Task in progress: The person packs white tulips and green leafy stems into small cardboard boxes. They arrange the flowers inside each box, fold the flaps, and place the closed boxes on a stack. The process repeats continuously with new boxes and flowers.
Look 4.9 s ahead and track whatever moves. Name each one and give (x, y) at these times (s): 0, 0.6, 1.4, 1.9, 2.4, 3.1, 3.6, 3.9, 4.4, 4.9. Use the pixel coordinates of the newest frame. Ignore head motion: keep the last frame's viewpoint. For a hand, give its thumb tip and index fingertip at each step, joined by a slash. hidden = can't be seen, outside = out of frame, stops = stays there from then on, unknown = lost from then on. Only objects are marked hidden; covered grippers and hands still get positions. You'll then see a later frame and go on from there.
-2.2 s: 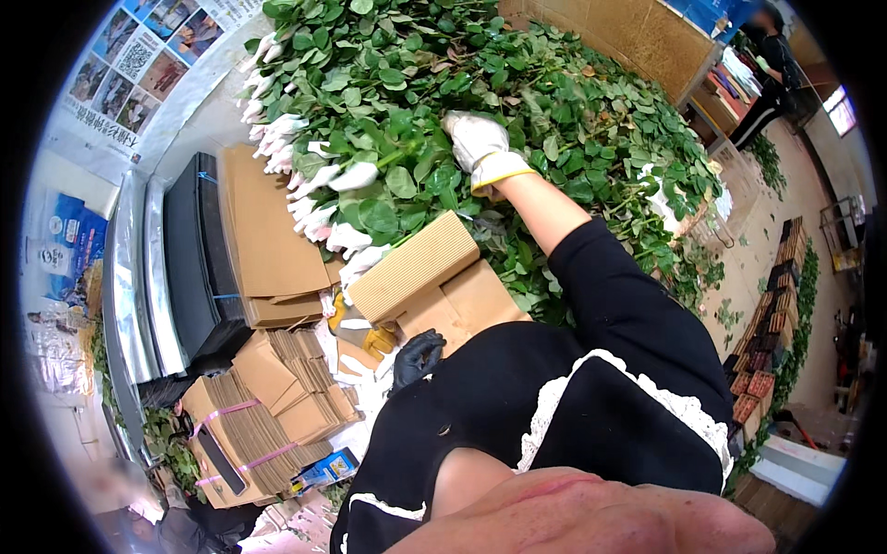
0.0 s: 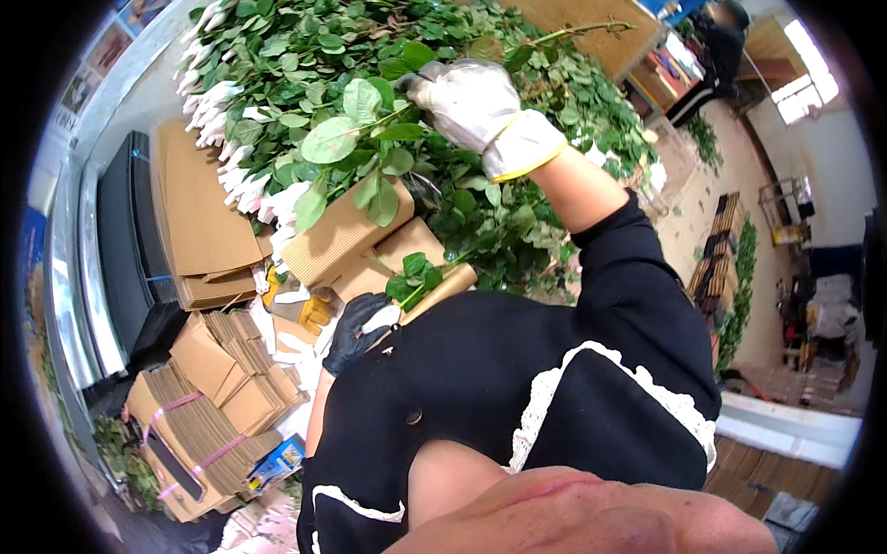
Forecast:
leafy rose stem with white bud sleeve: (412, 288) (390, 279) (408, 281) (409, 280) (402, 277) stops
leafy rose stem with white bud sleeve: (388, 119) (445, 255) (434, 274) (444, 274) (438, 268) (437, 266) (439, 268) (443, 270) (434, 268) (435, 266)
bunch of leafy roses: hidden hidden hidden hidden (320, 122) (298, 82) (294, 84) (307, 121) hidden hidden
left hand: (388, 332)/(385, 306) (375, 319)/(370, 289) (393, 335)/(392, 309) (396, 339)/(378, 306) (395, 337)/(377, 300) (395, 332)/(377, 296) (395, 331)/(380, 297) (395, 333)/(380, 300) (386, 331)/(374, 302) (392, 331)/(373, 294)
right hand: (434, 99)/(421, 92) (483, 253)/(481, 247) (487, 167)/(469, 155) (380, 147)/(377, 144) (358, 110)/(352, 97) (343, 35)/(345, 31) (328, 10)/(330, 9) (346, 90)/(332, 76) (306, 25)/(302, 23) (414, 134)/(413, 133)

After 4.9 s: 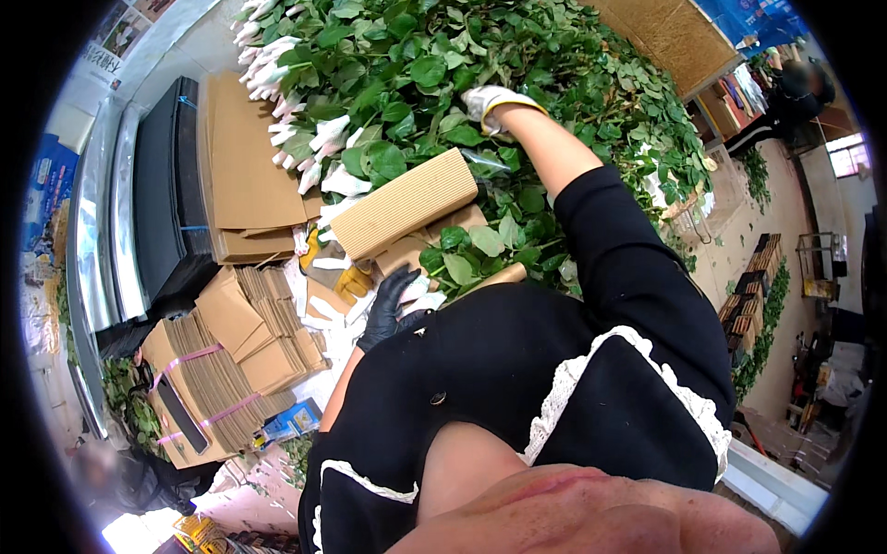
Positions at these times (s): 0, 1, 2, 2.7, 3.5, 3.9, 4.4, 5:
bunch of leafy roses: hidden (396, 127) (351, 27) (370, 61) hidden hidden hidden hidden
right hand: (479, 118)/(478, 116) (460, 130)/(437, 120) (395, 8)/outside (463, 142)/(455, 134) (444, 76)/(429, 46) (468, 119)/(467, 115) (461, 74)/(438, 58) (476, 87)/(473, 75)

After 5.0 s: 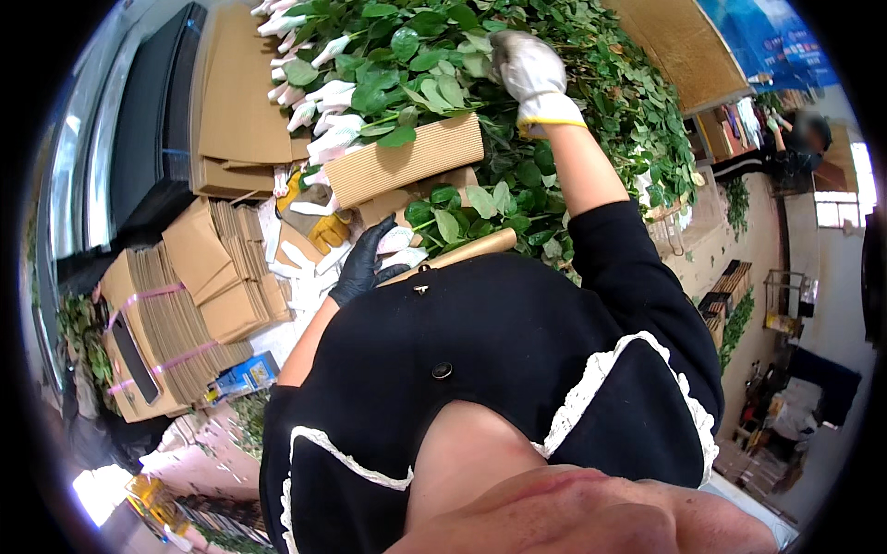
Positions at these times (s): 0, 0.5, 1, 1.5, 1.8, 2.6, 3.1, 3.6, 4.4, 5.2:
leafy rose stem with white bud sleeve: (450, 94) (493, 13) (497, 226) (474, 204) (479, 179) (464, 219) (471, 219) (459, 227) (462, 226) (448, 230)
bunch of leafy roses: hidden hidden hidden hidden hidden (433, 93) (422, 16) (432, 117) (421, 117) (421, 117)
left hand: (406, 268)/(394, 222) (407, 261)/(409, 223) (395, 231)/(404, 219) (381, 234)/(386, 214) (396, 256)/(400, 236) (409, 259)/(407, 235) (410, 260)/(407, 215) (399, 256)/(392, 217) (403, 260)/(392, 229) (392, 256)/(386, 224)
right hand: (498, 57)/(498, 45) outside (569, 215)/(558, 203) (524, 224)/(518, 213) (549, 193)/(540, 183) (545, 67)/(546, 43) outside (487, 87)/(467, 67) outside (422, 42)/(426, 41)

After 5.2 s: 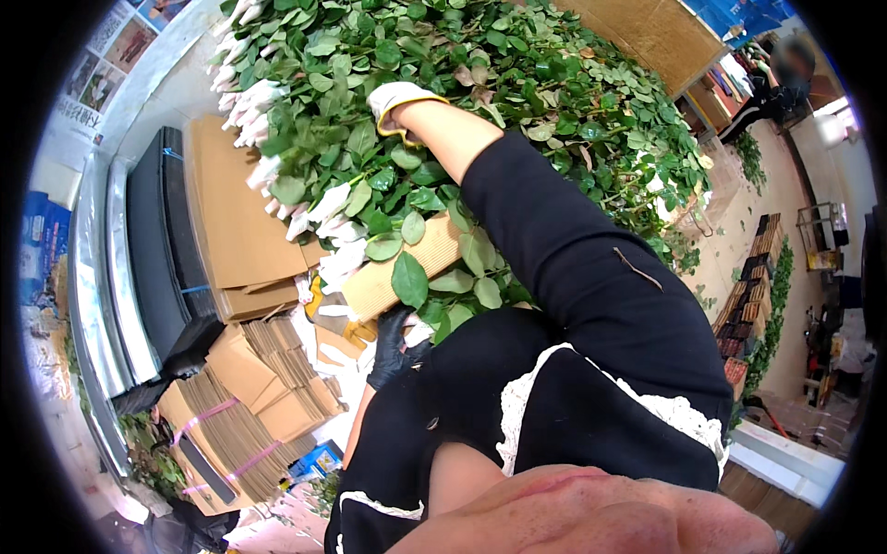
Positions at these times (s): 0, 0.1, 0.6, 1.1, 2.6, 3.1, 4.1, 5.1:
leafy rose stem with white bud sleeve: (333, 141) (318, 138) (298, 150) (394, 163) (400, 193) (400, 193) hidden hidden
bunch of leafy roses: hidden hidden hidden hidden (367, 150) (320, 93) (314, 83) (322, 113)
right hand: (388, 122)/(392, 119) (373, 117)/(374, 115) (333, 130)/(328, 118) (426, 103)/(411, 93) (412, 135)/(410, 122) (376, 64)/(361, 61) (341, 34)/(339, 23) (395, 63)/(393, 59)

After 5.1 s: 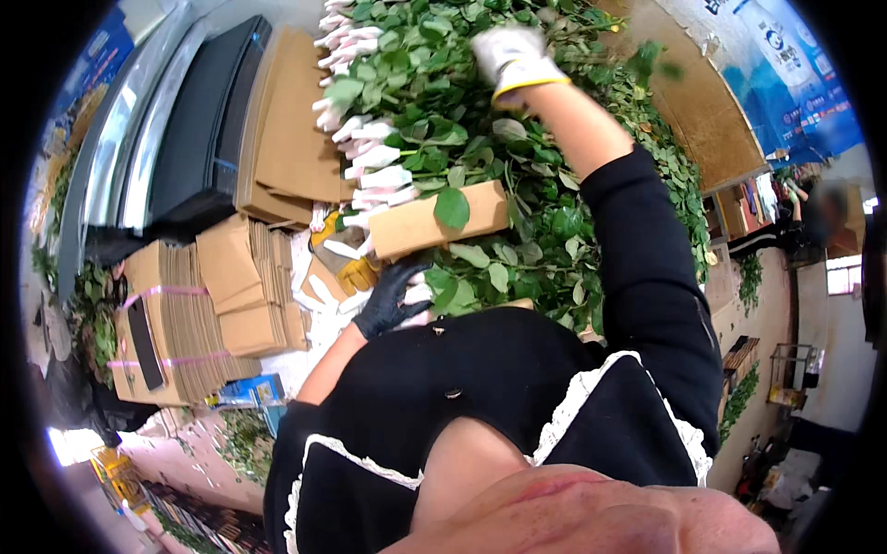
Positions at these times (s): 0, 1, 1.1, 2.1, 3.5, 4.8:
left hand: (428, 302)/(428, 265) (439, 300)/(433, 257) (439, 301)/(434, 257) (438, 310)/(435, 269) (428, 298)/(427, 262) (396, 321)/(388, 304)
right hand: (504, 60)/(503, 57) (604, 22)/(591, 5) (616, 56)/(602, 38) (442, 62)/(444, 61) (467, 285)/(432, 265) (477, 286)/(454, 273)

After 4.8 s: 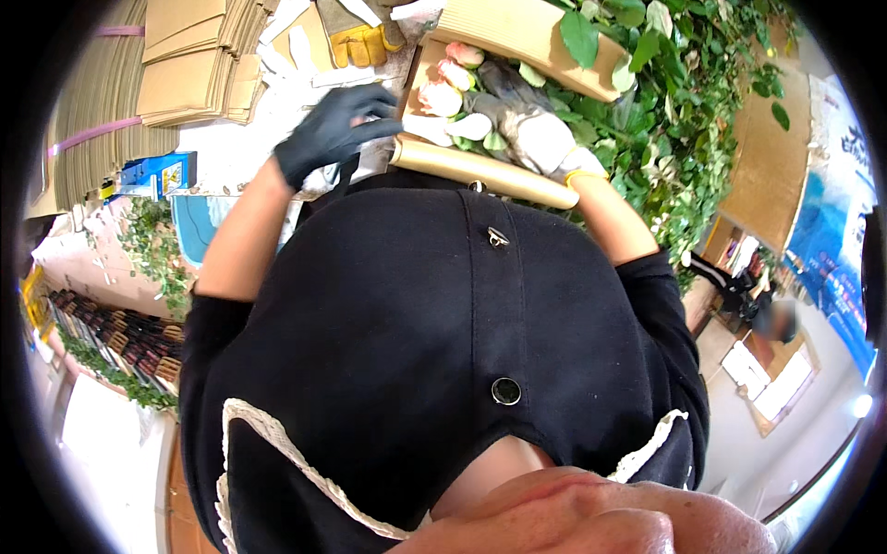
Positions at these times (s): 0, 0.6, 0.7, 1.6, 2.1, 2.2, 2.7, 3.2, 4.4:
white foam bud sleeve: hidden (439, 106) (358, 63) hidden hidden hidden hidden hidden hidden
left hand: (383, 125)/(381, 99) (404, 119)/(436, 93) (344, 112)/(369, 63) (437, 144)/(468, 108) (445, 126)/(466, 85) (442, 121)/(464, 79) (454, 103)/(471, 84) (458, 98)/(469, 71) (416, 80)/(430, 62)
right hand: (498, 132)/(480, 103) (489, 136)/(483, 100) (494, 135)/(482, 103) (486, 105)/(486, 99) (493, 80)/(486, 72) (492, 84)/(487, 74) (628, 46)/(629, 44) (509, 66)/(512, 63) (486, 90)/(487, 65)

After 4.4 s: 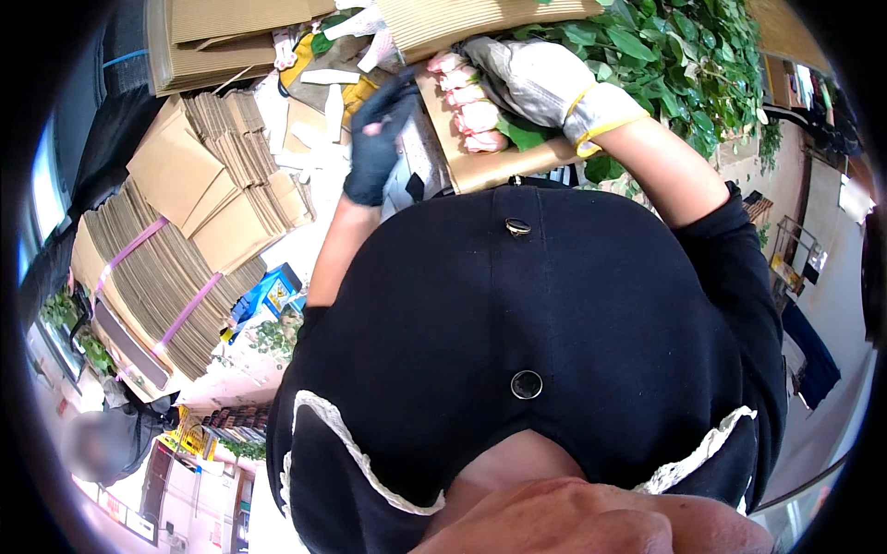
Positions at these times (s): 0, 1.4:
left hand: (423, 102)/(422, 80) (400, 84)/(395, 58)
right hand: (487, 72)/(470, 49) (485, 118)/(444, 67)

